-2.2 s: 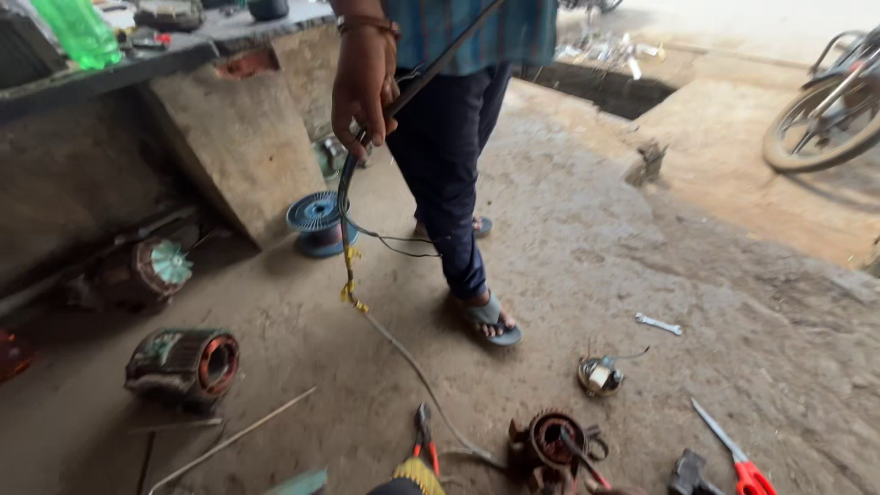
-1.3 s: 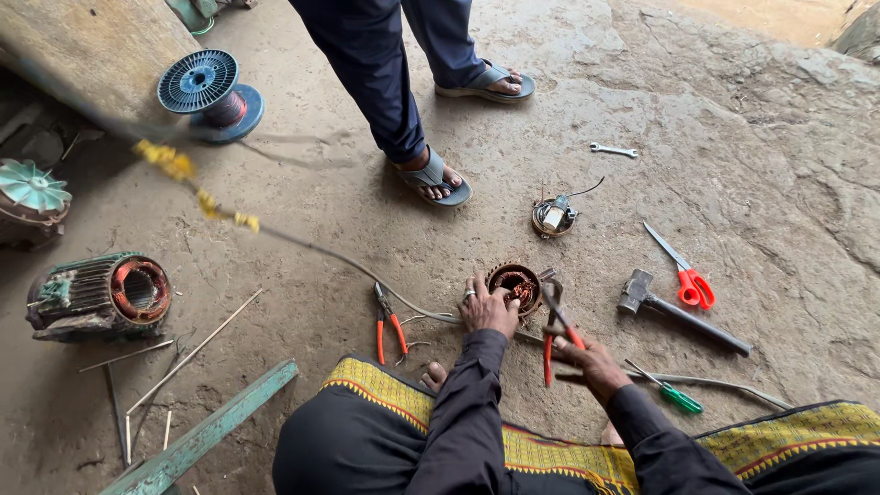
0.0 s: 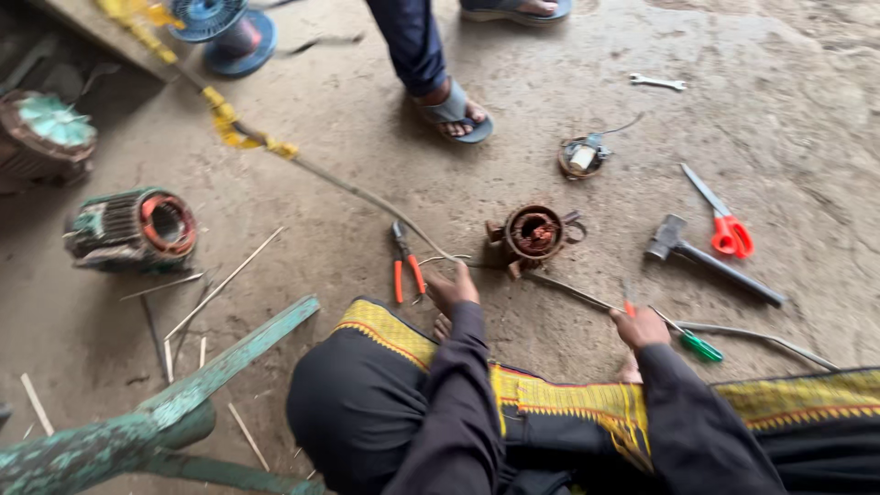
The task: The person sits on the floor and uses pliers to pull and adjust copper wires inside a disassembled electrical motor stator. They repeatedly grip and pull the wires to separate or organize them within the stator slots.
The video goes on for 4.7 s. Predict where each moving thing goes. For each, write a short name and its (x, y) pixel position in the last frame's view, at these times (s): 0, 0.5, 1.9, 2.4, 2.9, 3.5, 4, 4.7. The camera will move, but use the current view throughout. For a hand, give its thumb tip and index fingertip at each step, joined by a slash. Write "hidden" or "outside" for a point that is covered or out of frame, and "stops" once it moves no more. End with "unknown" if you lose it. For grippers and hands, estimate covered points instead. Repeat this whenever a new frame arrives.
small rusty stator with copper windings: (532, 234) (532, 234) (532, 234) (532, 234) (532, 234) (528, 242) (540, 270) (528, 272)
orange-handled cutting pliers: (628, 305) (620, 238) stops
long grey cable with yellow tape: (451, 260) (441, 289) outside hidden hidden hidden hidden hidden
left hand: (459, 250)/(418, 257) (430, 279)/(421, 283) unknown
right hand: (611, 306)/(625, 321) (574, 310)/(575, 282) outside unknown

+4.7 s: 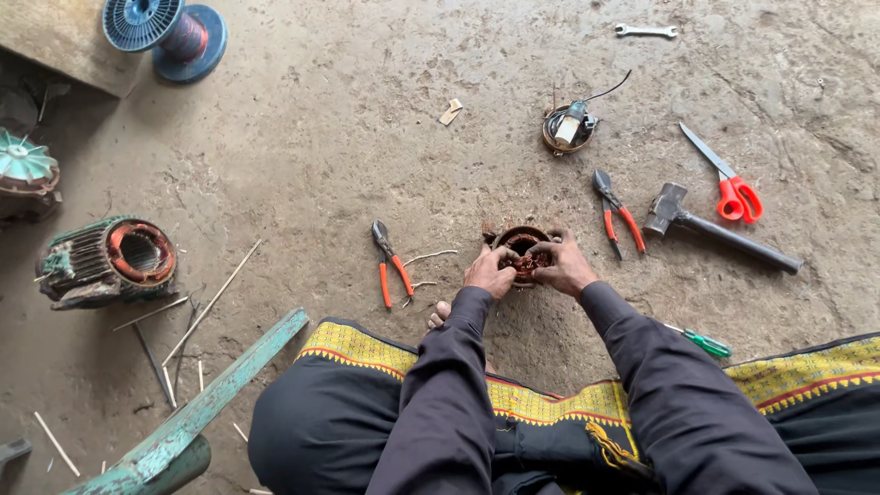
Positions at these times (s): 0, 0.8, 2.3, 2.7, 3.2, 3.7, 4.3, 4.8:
orange-handled cutting pliers: (615, 210) (615, 210) (543, 293) (537, 279) (533, 267) (523, 268) (525, 269) (528, 276)
left hand: (512, 272)/(516, 255) (521, 267)/(516, 258) (505, 270)/(501, 261) (516, 278)/(517, 283) (509, 279)/(508, 281) (496, 283)/(497, 286) (499, 283)/(497, 286) (521, 258)/(511, 246)
right hand: (530, 277)/(533, 249) (617, 240)/(636, 233) (554, 327)/(536, 306) (540, 310)/(526, 293) (523, 288)/(519, 282) (516, 278)/(515, 278) (512, 277)/(499, 291) (520, 292)/(521, 301)

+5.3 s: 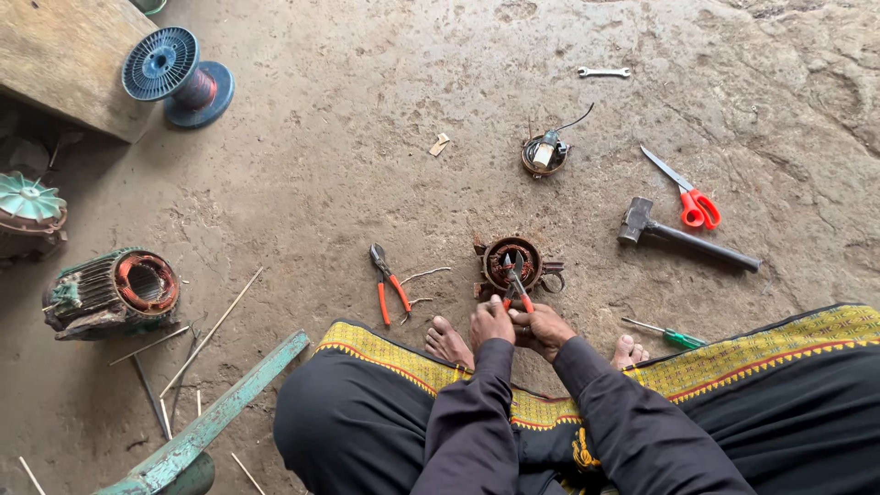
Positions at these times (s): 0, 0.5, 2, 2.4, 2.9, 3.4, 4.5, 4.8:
left hand: (496, 293)/(491, 306) (491, 291)/(491, 301) (501, 288)/(511, 298) (498, 294)/(504, 300) (502, 287)/(503, 295) (513, 281)/(508, 292) (525, 288)/(533, 290) (532, 289)/(528, 291)
right hand: (511, 312)/(502, 304) (506, 294)/(494, 303) (521, 285)/(508, 299) (504, 292)/(515, 301) (498, 307)/(517, 308) (510, 300)/(512, 298) (513, 313)/(525, 307) (516, 329)/(533, 299)

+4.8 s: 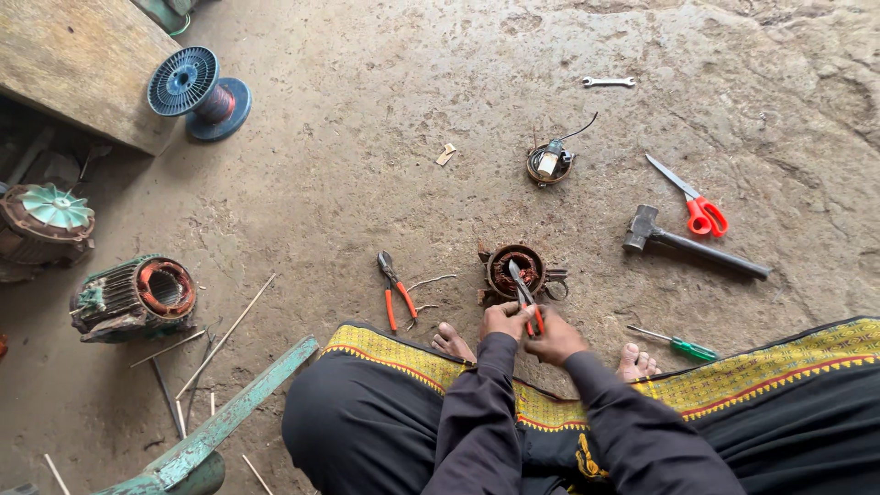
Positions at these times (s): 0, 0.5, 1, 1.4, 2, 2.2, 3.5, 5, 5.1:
orange-handled cutting pliers: (525, 296) (529, 293) (533, 295) (535, 298) (534, 298) (536, 298) (535, 299) (643, 257) (643, 257)
left hand: (536, 296)/(533, 298) (527, 287)/(533, 296) (529, 286)/(543, 295) (531, 295)/(546, 297) (557, 300)/(549, 306) (559, 301)/(551, 310) (536, 281)/(548, 286) (521, 290)/(517, 279) (520, 285)/(515, 279)
right hand: (521, 336)/(538, 307) (529, 311)/(530, 317) (539, 304)/(535, 304) (538, 321)/(544, 323) (542, 319)/(537, 331) (546, 318)/(545, 336) (536, 312)/(551, 315) (528, 294)/(525, 268) (530, 287)/(528, 271)

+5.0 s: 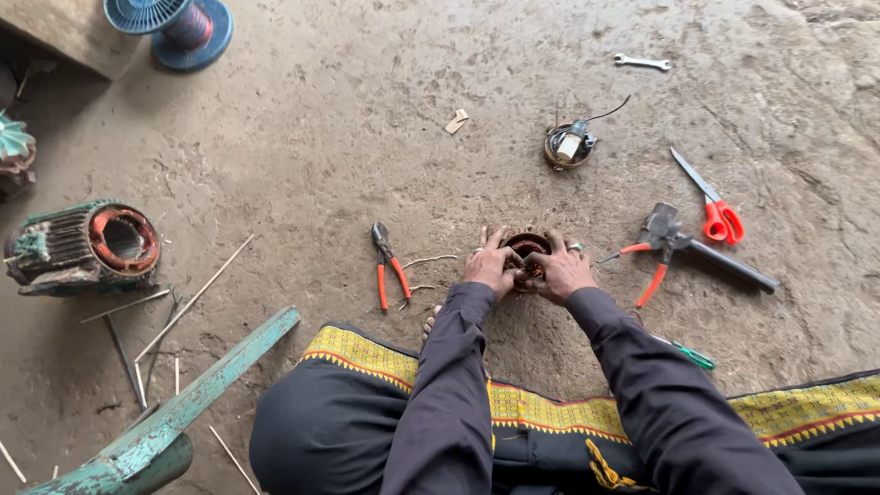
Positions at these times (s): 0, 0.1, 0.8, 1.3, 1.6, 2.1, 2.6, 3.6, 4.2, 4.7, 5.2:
left hand: (522, 277)/(519, 265) (521, 272)/(516, 265) (514, 256)/(481, 235) (499, 256)/(486, 240) (519, 264)/(483, 238) (507, 259)/(487, 236) (508, 251)/(485, 231) (516, 274)/(497, 231) (523, 271)/(504, 232) (524, 275)/(497, 232) (527, 278)/(499, 234)
right hand: (530, 282)/(530, 255) (532, 275)/(532, 258) (525, 271)/(558, 235) (567, 249)/(572, 239) (533, 274)/(540, 251) (544, 265)/(544, 256) (561, 256)/(559, 245) (533, 272)/(528, 265) (541, 274)/(533, 271) (545, 271)/(531, 271) (548, 275)/(532, 276)

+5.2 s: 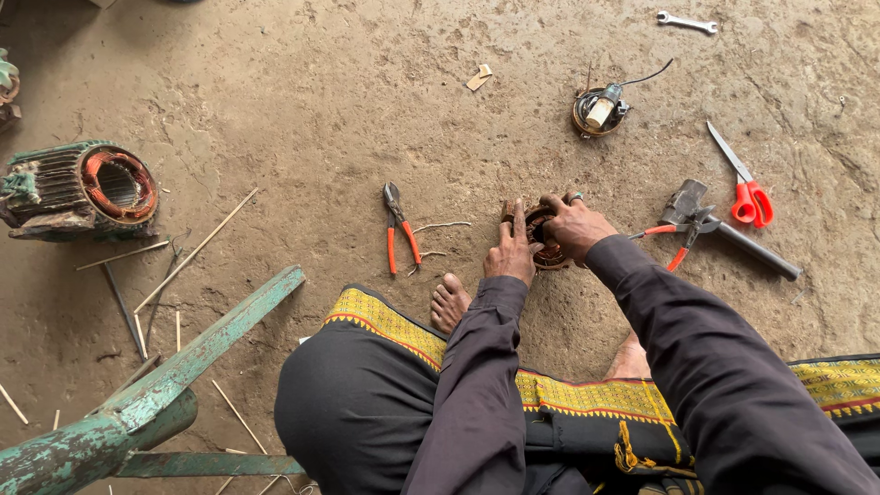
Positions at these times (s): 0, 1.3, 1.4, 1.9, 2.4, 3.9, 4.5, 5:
orange-handled cutting pliers: (685, 235) (685, 235) (685, 235) (685, 235) (685, 235) (674, 246) (581, 262) (564, 261)
left hand: (541, 248)/(516, 201) (532, 253)/(514, 203) (526, 253)/(513, 202) (542, 242)/(507, 199) (539, 250)/(502, 196) (628, 271)/(601, 239) (582, 300)/(567, 294) (573, 294)/(558, 292)
right hand: (565, 247)/(547, 247) (561, 236)/(548, 222) (556, 240)/(553, 222) (560, 251)/(552, 240) (555, 244)/(545, 227) (691, 276)/(679, 275) (593, 286)/(581, 279) (574, 272)/(568, 281)

